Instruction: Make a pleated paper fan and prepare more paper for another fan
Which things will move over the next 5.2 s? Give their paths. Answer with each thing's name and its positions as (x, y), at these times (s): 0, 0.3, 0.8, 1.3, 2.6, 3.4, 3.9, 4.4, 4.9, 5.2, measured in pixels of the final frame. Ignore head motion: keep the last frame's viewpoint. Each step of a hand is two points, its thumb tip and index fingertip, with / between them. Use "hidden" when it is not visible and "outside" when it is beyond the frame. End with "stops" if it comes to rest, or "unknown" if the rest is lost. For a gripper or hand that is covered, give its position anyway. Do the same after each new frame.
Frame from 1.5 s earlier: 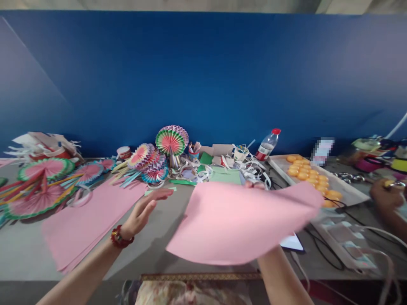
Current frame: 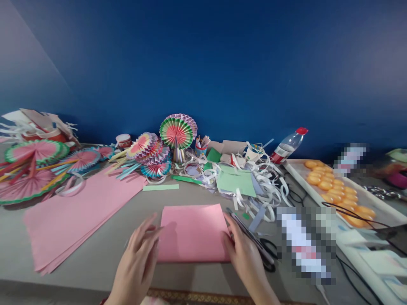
left hand: (154, 246)/(164, 227) (193, 285)/(197, 238) (191, 274)/(192, 233) (192, 279)/(193, 234) (173, 206)/(169, 209) (151, 205)/(153, 210) (157, 215)/(159, 212) (151, 209)/(153, 207) (181, 265)/(193, 239) (178, 269)/(188, 242)
right hand: (228, 231)/(226, 215) (228, 229)/(222, 212) (227, 227)/(216, 219) (225, 227)/(216, 219) (232, 230)/(216, 213) (231, 231)/(216, 221) (229, 231)/(218, 222) (231, 230)/(217, 221) (229, 235)/(218, 225) (224, 230)/(216, 221)

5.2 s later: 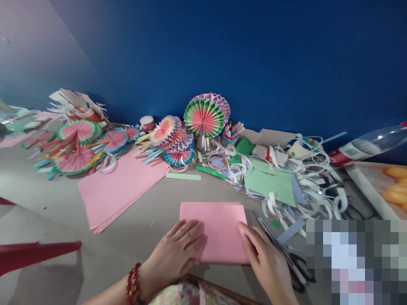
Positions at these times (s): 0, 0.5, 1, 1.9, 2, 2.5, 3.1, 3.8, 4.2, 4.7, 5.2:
left hand: (196, 259)/(208, 238) (200, 263)/(205, 229) (200, 266)/(203, 228) (197, 268)/(202, 228) (197, 268)/(202, 228) (198, 266)/(202, 227) (194, 240)/(202, 231) (199, 242)/(214, 232) (199, 243)/(212, 233) (200, 243)/(212, 233) (211, 289)/(219, 263)
right hand: (248, 238)/(240, 225) (246, 233)/(237, 219) (245, 233)/(237, 219) (246, 232)/(238, 219) (247, 231)/(239, 218) (247, 229)/(239, 217) (247, 232)/(239, 219) (238, 238)/(228, 226) (224, 269)/(216, 255) (227, 274)/(219, 262) (228, 276)/(220, 267)

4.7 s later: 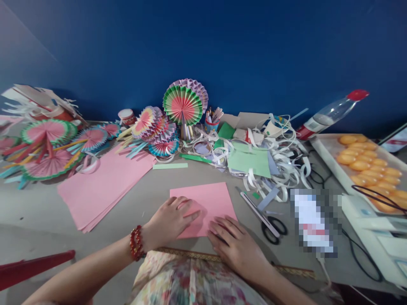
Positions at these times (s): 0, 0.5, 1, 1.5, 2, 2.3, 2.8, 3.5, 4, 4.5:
pink paper sheet: (202, 208) (201, 209) (202, 210) (202, 211) (194, 190) (192, 185) stops
silver utility knife: (259, 213) (259, 213) (259, 213) (259, 213) (259, 213) (259, 213) (259, 213) (259, 213) (251, 209) (242, 202)
left hand: (191, 222)/(201, 212) (203, 257)/(208, 235) (171, 256)/(183, 237) (167, 257)/(179, 240) (162, 232)/(171, 213) (175, 226)/(179, 202) (163, 233)/(168, 205) (187, 242)/(194, 205) (200, 204)/(208, 185) (205, 190)/(204, 172)
right hand: (216, 243)/(208, 235) (217, 244)/(210, 238) (218, 243)/(208, 237) (246, 247)/(236, 232) (218, 236)/(215, 214) (202, 221)/(203, 201) (221, 221)/(218, 203) (223, 221)/(220, 205) (253, 210)/(248, 205) (243, 201)/(237, 196)

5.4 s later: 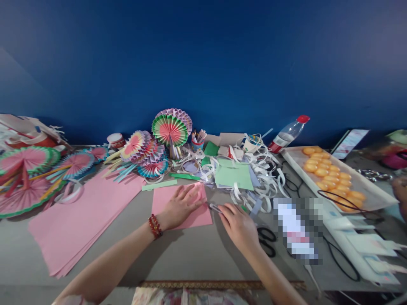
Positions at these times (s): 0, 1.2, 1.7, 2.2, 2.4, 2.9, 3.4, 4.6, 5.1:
silver utility knife: (224, 214) (229, 228) (227, 228) (226, 233) (223, 232) (219, 234) (216, 235) (212, 235) (209, 236)
left hand: (191, 206)/(206, 199) (199, 245)/(213, 222) (199, 249)/(213, 221) (198, 250)/(213, 221) (198, 249)/(213, 222) (198, 250)/(211, 217) (198, 248)/(210, 216) (185, 221)/(196, 203) (185, 223)/(195, 203)
right hand: (223, 211)/(218, 206) (232, 229)/(223, 224) (231, 230)/(223, 225) (230, 233)/(221, 228) (227, 233)/(218, 228) (223, 234)/(213, 229) (218, 236)/(209, 231) (215, 238)/(209, 231) (212, 237)/(205, 231)

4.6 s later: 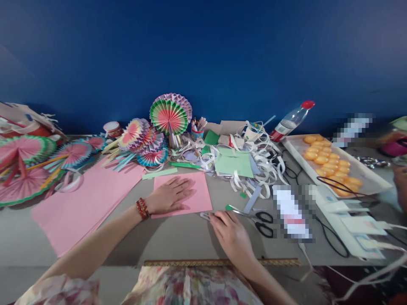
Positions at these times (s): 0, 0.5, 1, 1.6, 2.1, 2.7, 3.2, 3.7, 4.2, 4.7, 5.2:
silver utility knife: (213, 219) (210, 220) (204, 220) (194, 221) (188, 221) (180, 222) (176, 223) (163, 233) (215, 219) (227, 220) (227, 219)
right hand: (215, 222)/(209, 216) (212, 222)/(206, 216) (207, 223)/(200, 218) (199, 225)/(191, 221) (193, 223)/(186, 221) (185, 224)/(178, 222) (177, 223)/(173, 222) (166, 234)/(164, 234) (220, 223)/(214, 216) (229, 222)/(226, 215) (230, 222)/(225, 214)

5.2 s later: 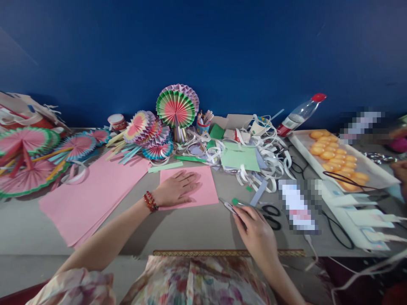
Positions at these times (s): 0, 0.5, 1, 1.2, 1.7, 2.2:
silver utility knife: (234, 212) (232, 212) (223, 214) (212, 214) (192, 214) (179, 216)
right hand: (238, 215)/(233, 207) (236, 215)/(231, 208) (226, 216)/(220, 209) (217, 216)/(210, 210) (198, 218)/(190, 213) (183, 219)/(177, 215)

